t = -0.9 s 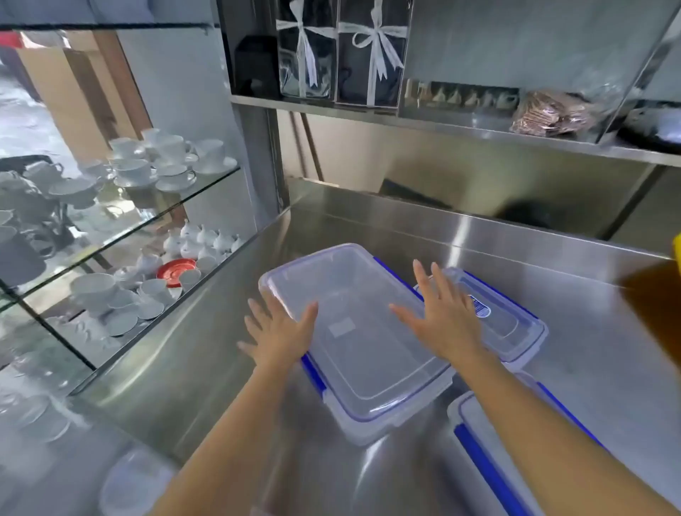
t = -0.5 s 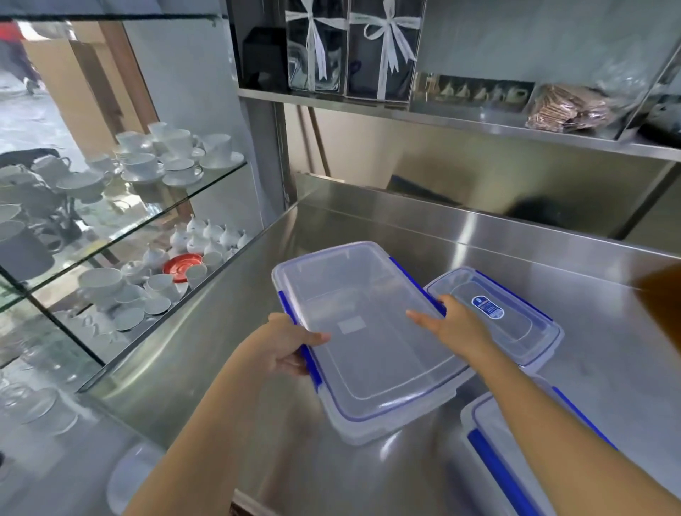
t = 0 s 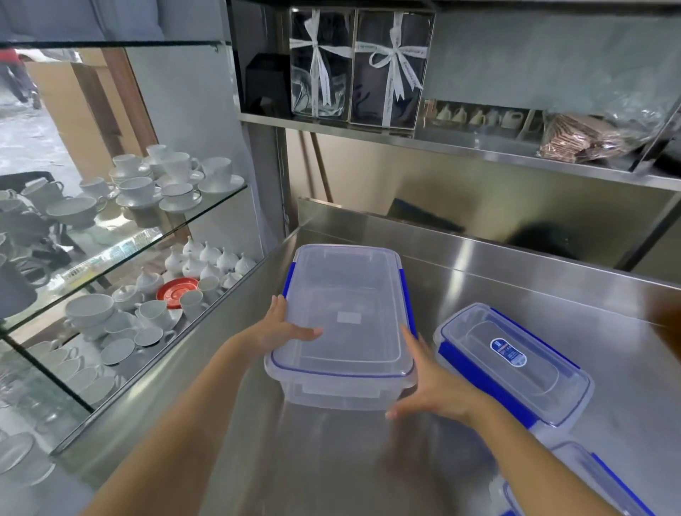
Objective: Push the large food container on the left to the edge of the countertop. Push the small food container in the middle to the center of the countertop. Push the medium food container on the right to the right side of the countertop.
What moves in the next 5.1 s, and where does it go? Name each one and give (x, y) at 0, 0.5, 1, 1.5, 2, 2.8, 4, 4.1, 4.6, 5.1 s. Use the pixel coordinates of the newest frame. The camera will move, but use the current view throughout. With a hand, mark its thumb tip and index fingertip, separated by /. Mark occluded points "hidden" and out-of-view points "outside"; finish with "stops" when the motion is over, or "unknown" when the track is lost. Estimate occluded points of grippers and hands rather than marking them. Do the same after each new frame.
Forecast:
large clear food container: (344, 322) (355, 277) (354, 271) (329, 264) stops
small food container with blue label: (511, 364) (511, 364) (511, 364) (502, 367) (487, 328) (472, 289) stops
medium clear food container: (580, 492) (580, 492) (580, 492) (580, 492) (580, 492) hidden outside outside (578, 459) (566, 391)
left hand: (326, 330)/(292, 299) (335, 278)/(312, 257) (337, 267)/(316, 246) (467, 351)/(440, 352) (512, 359)/(472, 317) (454, 308)/(446, 286) (541, 467)/(517, 407) (539, 419)/(503, 376) outside/(543, 397) (580, 447)/(569, 371)
right hand: (378, 416)/(388, 322) (362, 322)/(391, 273) (365, 311)/(394, 260) (493, 342)/(523, 313) (489, 351)/(510, 323) (475, 324)/(499, 283) (579, 453)/(579, 441) (597, 430)/(604, 427) (619, 507)/(632, 424) (604, 418)/(614, 402)

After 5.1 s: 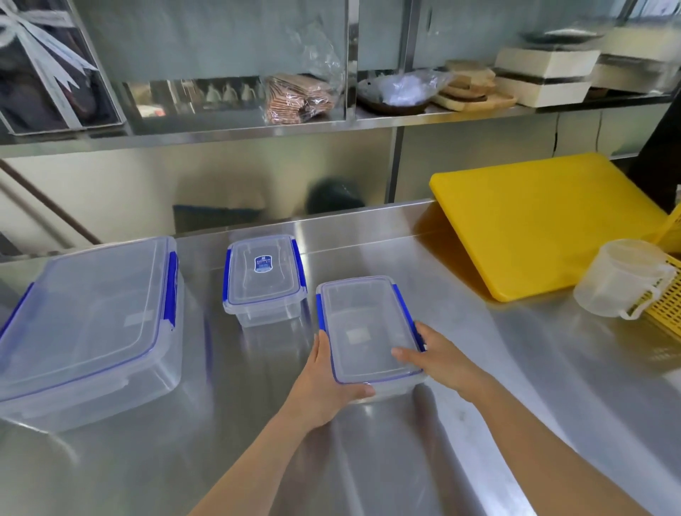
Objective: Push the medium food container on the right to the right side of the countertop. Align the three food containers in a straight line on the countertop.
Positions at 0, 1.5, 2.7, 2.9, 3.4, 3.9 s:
large clear food container: (85, 328) (85, 328) (85, 328) (85, 328) (94, 344) (138, 339)
small food container with blue label: (265, 277) (265, 277) (293, 270) (293, 271) stops
medium clear food container: (368, 334) (413, 252) (421, 255) stops
left hand: (378, 393)/(353, 325) (422, 297)/(400, 283) (272, 273)/(267, 267) (274, 272)/(267, 267) (51, 315)/(19, 339) (64, 335)/(51, 341)
right hand: (390, 350)/(394, 329) (446, 245)/(442, 256) (311, 265)/(316, 254) (310, 266)/(317, 256) (166, 287)/(203, 271) (157, 320)/(192, 294)

